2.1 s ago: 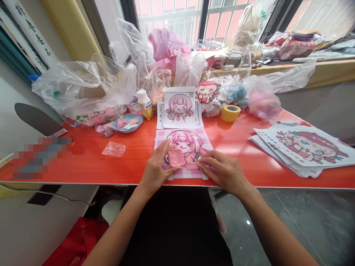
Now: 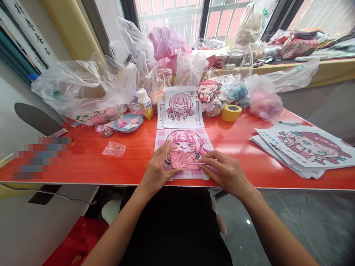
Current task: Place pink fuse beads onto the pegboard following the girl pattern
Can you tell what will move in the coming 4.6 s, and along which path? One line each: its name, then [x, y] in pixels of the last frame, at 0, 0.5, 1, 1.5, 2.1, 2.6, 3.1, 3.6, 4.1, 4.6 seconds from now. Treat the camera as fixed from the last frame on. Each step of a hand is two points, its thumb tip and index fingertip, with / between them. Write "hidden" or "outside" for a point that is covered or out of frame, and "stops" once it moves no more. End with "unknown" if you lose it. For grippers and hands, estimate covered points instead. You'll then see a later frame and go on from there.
left hand: [184, 170]/[175, 139] [184, 171]/[178, 142] [184, 172]/[180, 143] [184, 172]/[179, 143] [186, 173]/[179, 142] [188, 173]/[181, 141] [183, 166]/[174, 139] [183, 166]/[175, 140] [183, 166]/[173, 139] [181, 164]/[171, 138]

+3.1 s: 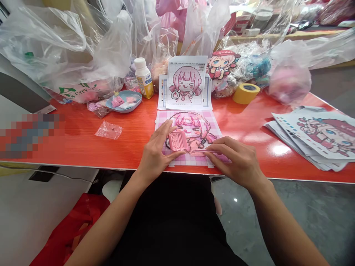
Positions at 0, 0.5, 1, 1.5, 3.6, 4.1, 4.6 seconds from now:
pink tweezers: [205, 151] [204, 151] [203, 152] [203, 152] hidden hidden [301, 216]
left hand: [184, 151]/[176, 120] [184, 152]/[177, 122] [184, 152]/[175, 120] [182, 150]/[172, 119] [185, 152]/[177, 125] [184, 155]/[180, 126] [188, 160]/[179, 122]

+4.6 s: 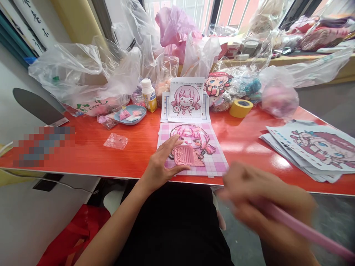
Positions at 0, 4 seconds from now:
small pink bead tray: [184, 155] [161, 123]
left hand: [190, 169]/[181, 135] [157, 102]/[176, 119]
right hand: [221, 215]/[213, 202] [186, 148]/[188, 125]

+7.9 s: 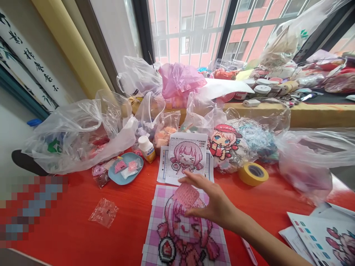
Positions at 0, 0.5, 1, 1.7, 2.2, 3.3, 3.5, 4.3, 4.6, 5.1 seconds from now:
small pink bead tray: [186, 197] [186, 228] outside outside outside [148, 196] [145, 194] [149, 198] [148, 196] [152, 205]
pink tweezers: [248, 249] [248, 249] [248, 249] [248, 249] [248, 249] [225, 183] [218, 182] [226, 185] stops
right hand: [184, 213]/[185, 168] [185, 252]/[181, 202] outside/[171, 247] outside outside [222, 186]/[227, 185] [214, 180]/[220, 179] [217, 183]/[224, 192] stops

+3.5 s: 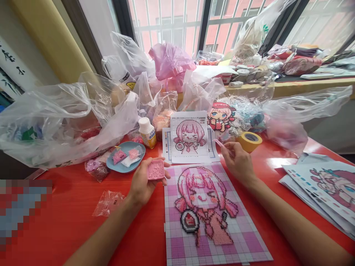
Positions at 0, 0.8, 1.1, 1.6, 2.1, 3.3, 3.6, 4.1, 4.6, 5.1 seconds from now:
small pink bead tray: [156, 171] [160, 173] [159, 171] [166, 178] [159, 173] [163, 175] [168, 175] [182, 186] [184, 188] [180, 183]
pink tweezers: [224, 148] [231, 150] [230, 150] [229, 151] [228, 151] [227, 152] [226, 152] [207, 180] [210, 181] [207, 174]
left hand: [155, 159]/[165, 160] [157, 158]/[166, 161] [159, 159]/[166, 162] [164, 161]/[173, 167] [159, 163]/[172, 165] [161, 164]/[174, 166] [163, 163]/[176, 166] [177, 174]/[191, 174] [179, 176]/[194, 176] [175, 170]/[187, 173]
right hand: [221, 146]/[223, 148] [222, 151]/[229, 158] [221, 151]/[231, 161] [220, 151]/[229, 160] [220, 152]/[229, 161] [219, 153]/[229, 162] [218, 154]/[219, 154] [207, 180]/[200, 175] [206, 180]/[201, 177] [210, 175]/[206, 174]

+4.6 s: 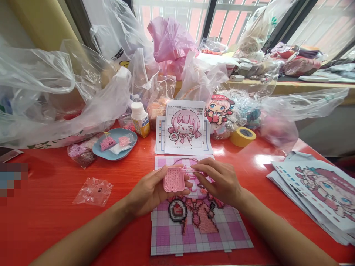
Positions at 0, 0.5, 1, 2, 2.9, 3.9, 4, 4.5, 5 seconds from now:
small pink bead tray: [174, 179] [169, 174] [135, 169] [139, 169] [140, 165] [168, 174] [168, 174] [175, 179] [181, 187]
pink tweezers: [201, 173] [199, 166] [235, 172] [226, 183] [217, 173] [203, 201] stops
left hand: [169, 166]/[185, 167] [165, 160]/[179, 164] [128, 156]/[146, 162] [131, 159]/[148, 164] [134, 153]/[150, 160] [168, 163]/[177, 164] [172, 165]/[179, 164] [183, 193]/[182, 166] [191, 205]/[187, 166]
right hand: [197, 172]/[192, 169] [202, 167]/[198, 166] [235, 174]/[231, 180] [227, 189]/[224, 198] [219, 177]/[216, 180] [206, 203]/[204, 200] stops

